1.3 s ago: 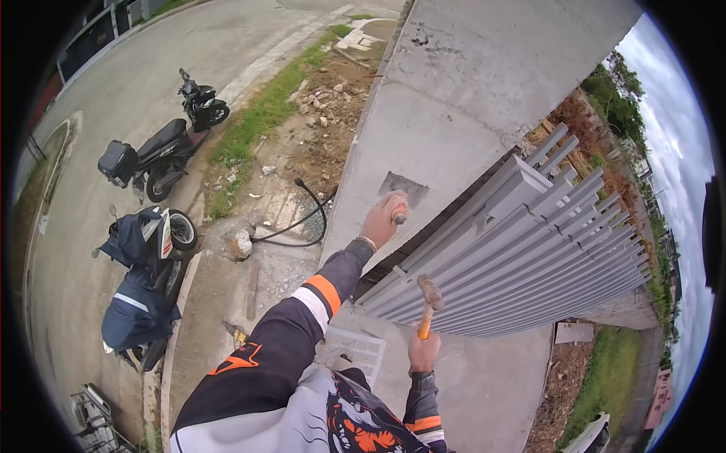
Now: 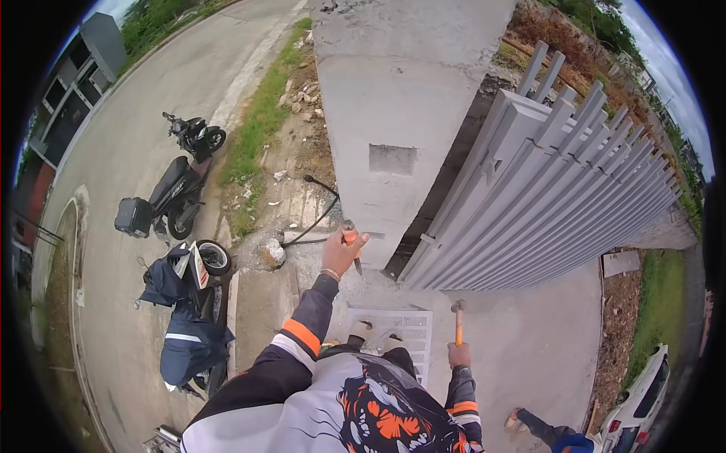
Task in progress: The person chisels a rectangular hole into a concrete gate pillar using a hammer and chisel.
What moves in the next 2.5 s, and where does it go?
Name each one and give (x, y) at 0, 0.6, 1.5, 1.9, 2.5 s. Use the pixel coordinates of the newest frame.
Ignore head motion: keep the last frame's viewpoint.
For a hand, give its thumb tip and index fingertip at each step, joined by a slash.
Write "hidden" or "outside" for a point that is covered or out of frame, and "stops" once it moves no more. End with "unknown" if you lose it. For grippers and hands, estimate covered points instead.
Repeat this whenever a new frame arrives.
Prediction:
steel chisel with orange grip: (353, 242) (324, 265) (373, 252) (400, 204) (419, 177)
hammer with orange handle: (458, 325) (422, 409) (418, 378) (434, 347) (460, 294)
left hand: (364, 238)/(352, 238) (319, 234)/(323, 248) (388, 261)/(373, 251) (421, 235)/(416, 223) (440, 198)/(430, 187)
right hand: (449, 344)/(451, 350) (407, 422)/(408, 424) (410, 391)/(410, 395) (426, 364)/(426, 366) (453, 311)/(447, 316)

